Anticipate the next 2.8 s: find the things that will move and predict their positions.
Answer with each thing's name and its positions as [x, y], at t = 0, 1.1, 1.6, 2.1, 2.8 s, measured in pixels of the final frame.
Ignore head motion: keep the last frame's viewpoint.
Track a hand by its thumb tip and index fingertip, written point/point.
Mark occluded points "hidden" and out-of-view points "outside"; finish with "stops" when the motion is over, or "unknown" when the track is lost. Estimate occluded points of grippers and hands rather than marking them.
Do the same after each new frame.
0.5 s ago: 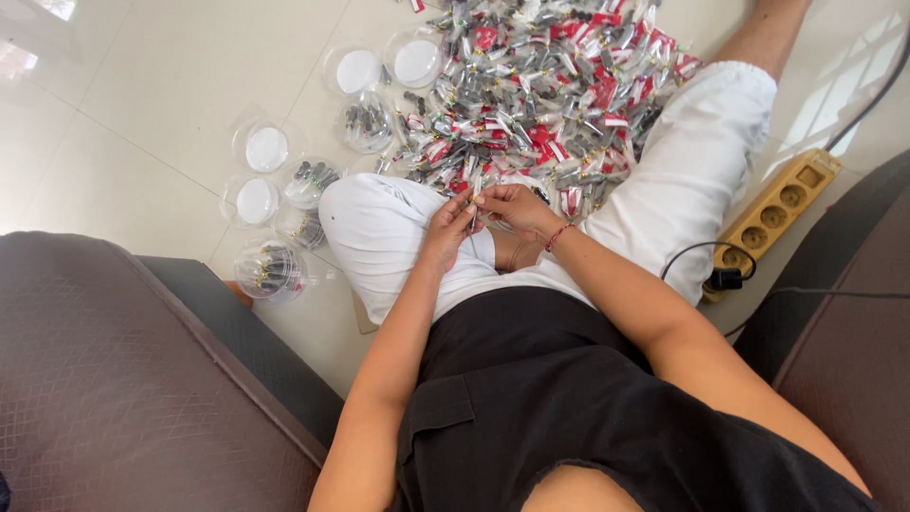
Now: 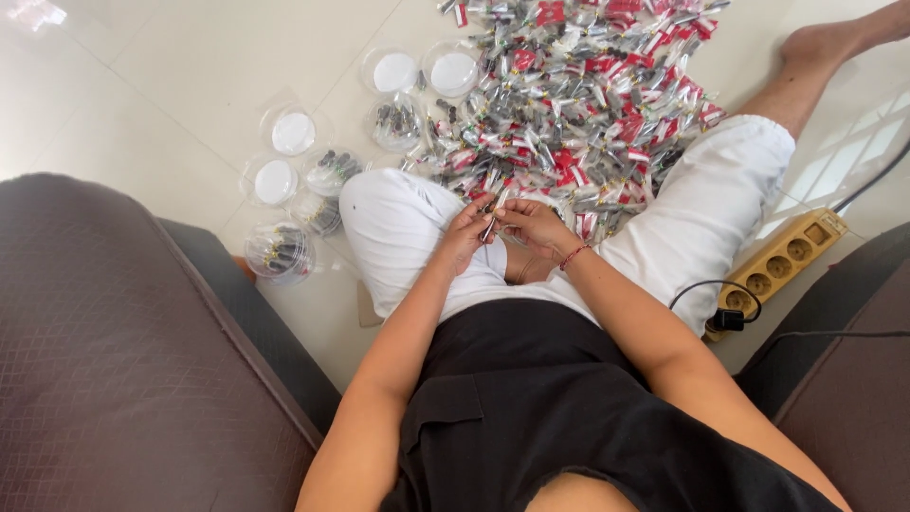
left hand: [491, 217]/[490, 195] [490, 219]/[495, 199] [500, 222]/[500, 205] [500, 222]/[497, 212] [491, 217]/[491, 217]

